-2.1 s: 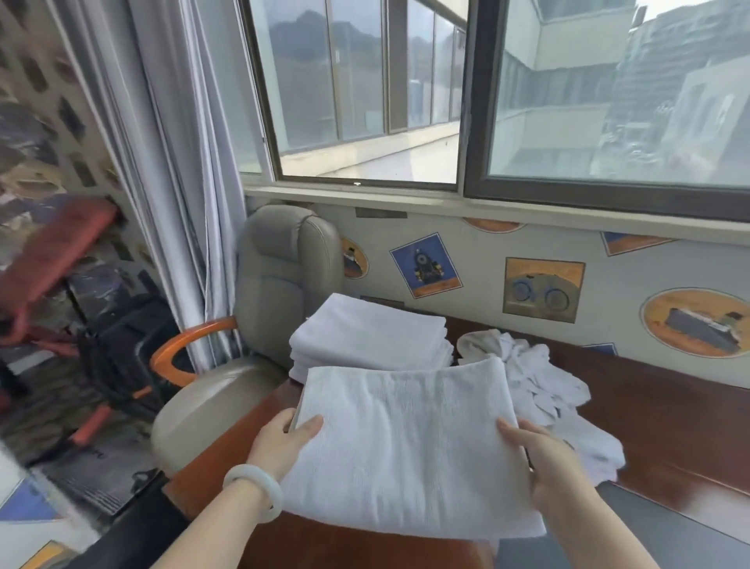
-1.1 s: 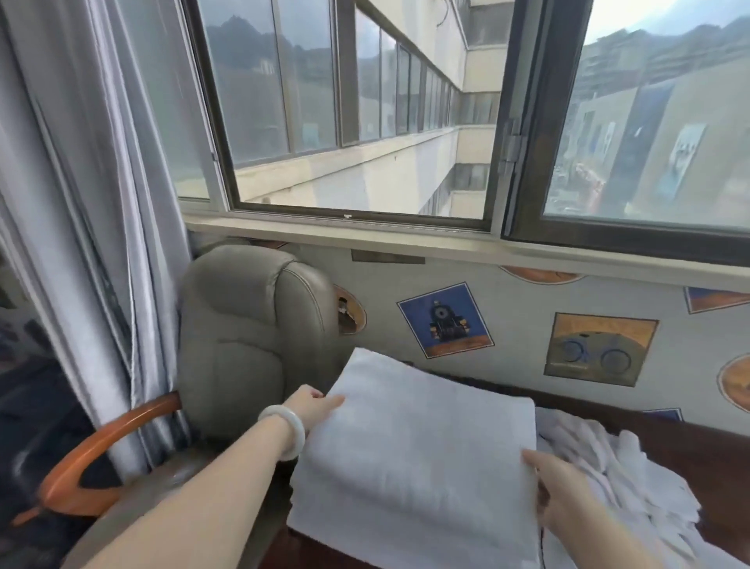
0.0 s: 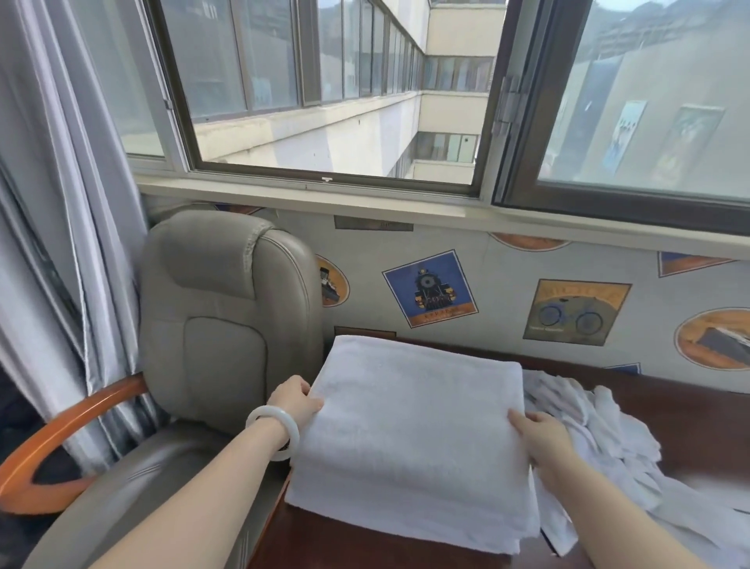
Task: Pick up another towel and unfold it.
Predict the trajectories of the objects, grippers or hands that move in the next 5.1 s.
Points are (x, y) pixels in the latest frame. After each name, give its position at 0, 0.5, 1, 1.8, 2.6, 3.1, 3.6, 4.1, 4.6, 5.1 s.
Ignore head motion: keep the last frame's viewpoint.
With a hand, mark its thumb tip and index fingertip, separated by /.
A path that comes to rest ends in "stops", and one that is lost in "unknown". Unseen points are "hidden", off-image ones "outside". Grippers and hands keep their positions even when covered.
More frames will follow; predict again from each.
white towel: (701, 522) (701, 522) (673, 564) outside outside outside outside outside outside outside
left hand: (315, 399)/(310, 398) (553, 468)/(565, 448) (687, 542)/(659, 505) outside outside outside outside outside outside outside
right hand: (511, 413)/(512, 419) (629, 478)/(626, 481) (716, 519)/(724, 487) outside outside outside outside outside outside outside

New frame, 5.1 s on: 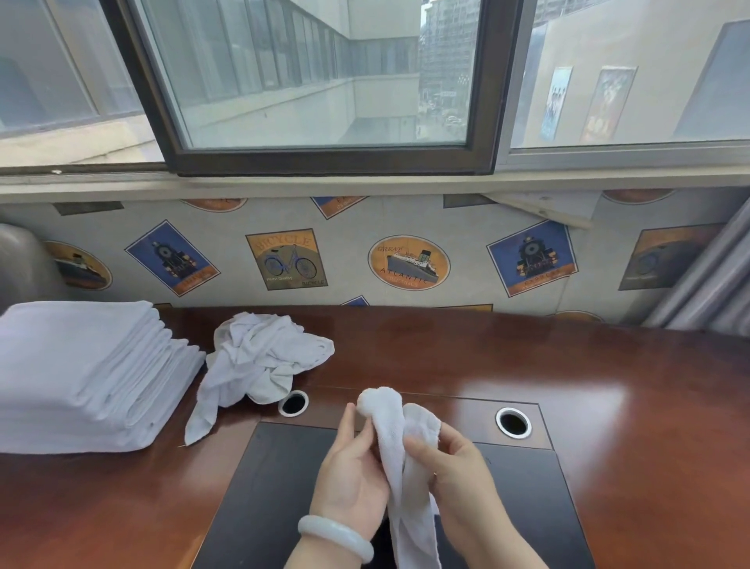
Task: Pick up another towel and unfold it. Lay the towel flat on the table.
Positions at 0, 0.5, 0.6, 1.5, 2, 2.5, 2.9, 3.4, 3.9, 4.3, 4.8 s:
white towel: (408, 475) (412, 477) (413, 481) (427, 468) (455, 418) (448, 421) (452, 301) (431, 489) (434, 513) (429, 507) (431, 476)
left hand: (380, 419)/(376, 397) (405, 411)/(396, 415) (414, 409)/(417, 409) (391, 439)/(412, 436) (333, 426)/(367, 414) (328, 350)/(343, 339) (330, 280)/(336, 270) outside/(334, 554) (307, 556)/(329, 538) (373, 500)/(356, 470) (374, 515)/(354, 477)
right hand: (404, 448)/(397, 426) (422, 405)/(419, 412) (410, 412)/(410, 420) (446, 369)/(450, 370) (533, 292)/(543, 293) (563, 346)/(568, 351) (578, 269)/(584, 277) outside (547, 548)/(568, 557) (457, 522)/(459, 488) (349, 437)/(325, 442)

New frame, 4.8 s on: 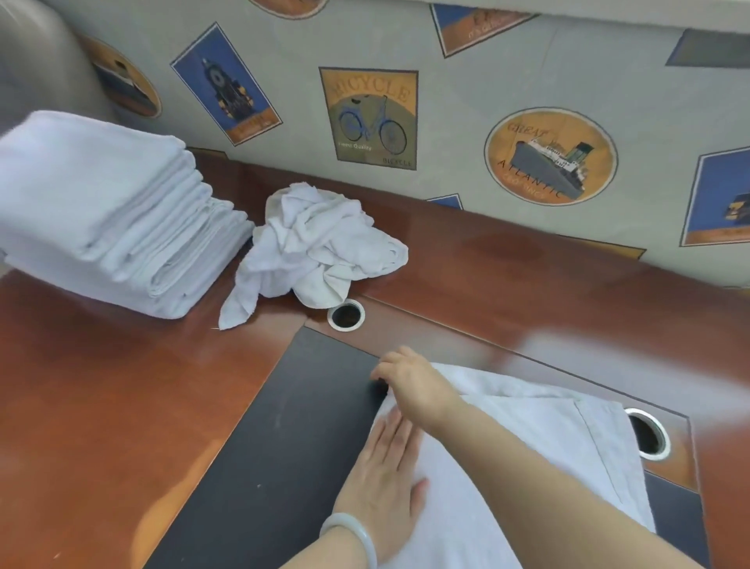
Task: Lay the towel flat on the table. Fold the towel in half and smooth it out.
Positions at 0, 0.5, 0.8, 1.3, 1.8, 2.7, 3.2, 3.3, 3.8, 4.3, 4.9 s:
white towel: (510, 469) (484, 471) (480, 469) (480, 465) (505, 479) (497, 467) (496, 466) (496, 466) (498, 465) (504, 484) (511, 492)
left hand: (420, 482)/(404, 426) (422, 483)/(406, 426) (422, 484)/(407, 426) (422, 481)/(408, 424) (419, 478)/(405, 430) (416, 341)/(404, 327) (416, 332)/(419, 326) (414, 329)/(418, 320) (433, 363)/(416, 330) (404, 384)/(377, 355) (443, 545)/(447, 479)
right hand: (409, 383)/(377, 377) (410, 372)/(402, 374) (380, 390)/(401, 378) (426, 321)/(430, 313) (581, 422)/(564, 410) (624, 404)/(624, 411) (616, 400)/(621, 397) (619, 402)/(621, 399) (598, 418)/(612, 397) (647, 477)/(680, 460) outside/(570, 535)

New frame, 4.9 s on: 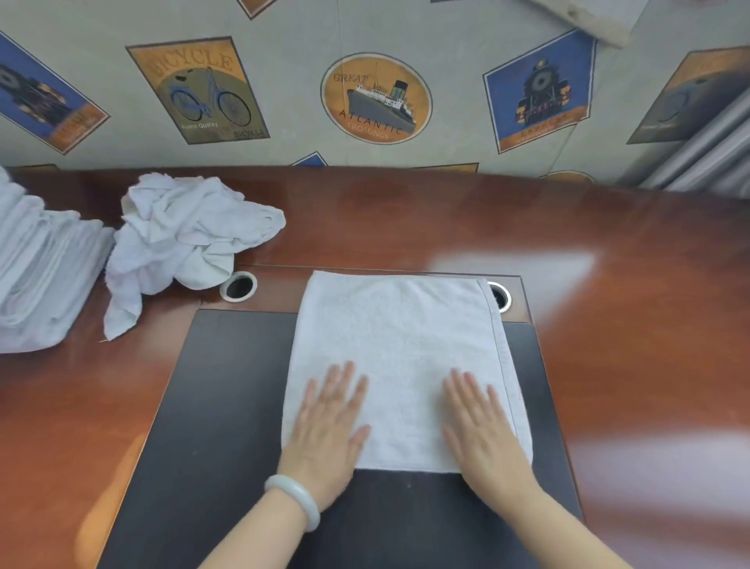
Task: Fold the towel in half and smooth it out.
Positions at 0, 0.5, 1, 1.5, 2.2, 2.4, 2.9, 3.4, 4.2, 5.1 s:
white towel: (404, 370) (408, 376) (405, 431) (406, 414) (404, 405) (403, 404) (403, 405) (414, 409) (417, 405) (410, 416)
left hand: (361, 426)/(355, 380) (278, 476)/(319, 439) (298, 414)/(312, 403) (289, 376)/(294, 373) (295, 353)/(295, 359) (301, 353)/(299, 341) (336, 393)/(326, 368) (288, 446)/(284, 438) (320, 420)/(312, 396) (310, 405)/(302, 400)
right hand: (449, 421)/(453, 382) (529, 470)/(501, 458) (518, 411)/(503, 405) (499, 375)/(498, 376) (495, 351)/(506, 365) (490, 355)/(501, 344) (456, 394)/(475, 362) (340, 390)/(301, 360) (330, 393)/(317, 354) (502, 425)/(513, 427)

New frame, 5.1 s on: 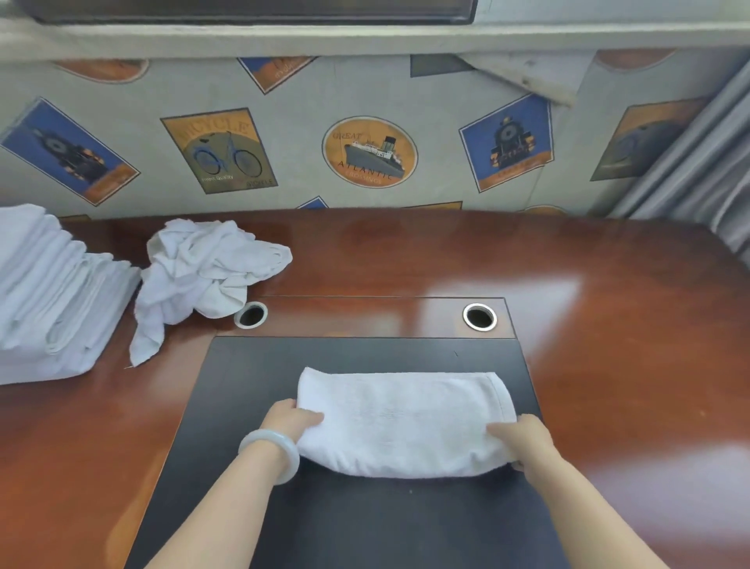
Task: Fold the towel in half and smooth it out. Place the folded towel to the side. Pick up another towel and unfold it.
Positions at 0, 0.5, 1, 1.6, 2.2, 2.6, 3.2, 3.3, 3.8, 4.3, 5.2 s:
white towel: (408, 422) (276, 406) (22, 412) outside (3, 274) outside (9, 283) outside outside stops
white towel: hidden hidden hidden hidden hidden hidden hidden hidden (192, 248) (208, 258) (370, 288)
crumpled bunch of white towels: (204, 270) (204, 270) (204, 270) (204, 270) (204, 270) (204, 270) (204, 270) (204, 270) (180, 254) (172, 264) (165, 320)
left hand: (317, 417)/(310, 414) (116, 421)/(131, 405) outside outside outside outside outside outside (155, 278)/(168, 265) (218, 308)/(234, 281) (287, 327)/(296, 330)
right hand: (493, 431)/(504, 433) (319, 363)/(318, 359) outside outside outside outside (4, 274)/(16, 281) (25, 275)/(35, 285) (216, 268)/(217, 270) (242, 265)/(237, 279) (447, 268)/(465, 267)

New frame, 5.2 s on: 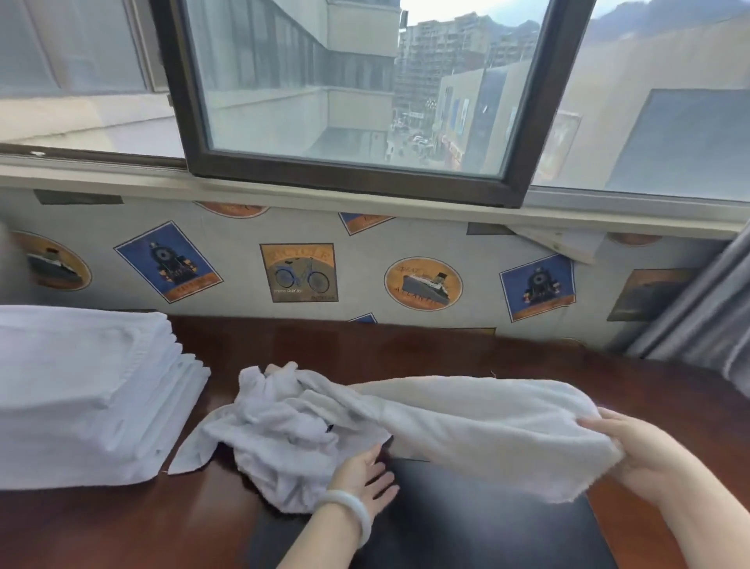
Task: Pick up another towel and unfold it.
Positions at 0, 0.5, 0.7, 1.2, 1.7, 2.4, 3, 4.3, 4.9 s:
white towel: (480, 425) (468, 461) (488, 458) (518, 446) (578, 496) (509, 560) (499, 551) (573, 562) (588, 552)
crumpled bunch of white towels: (281, 436) (297, 442) stops
left hand: (381, 450)/(382, 453) (436, 486)/(424, 487) (470, 479)/(472, 479) (537, 454)/(537, 454) (440, 440)/(420, 434) (444, 539)/(441, 512) (431, 496)/(434, 496) (550, 498)/(533, 498) (556, 476)/(573, 478)
right hand: (563, 419)/(560, 412) (510, 559)/(501, 562) (483, 516)/(461, 532) (602, 481)/(590, 467) outside/(709, 451) (618, 545)/(604, 525) (567, 514)/(578, 524) (567, 529)/(552, 500) (572, 493)/(576, 490)

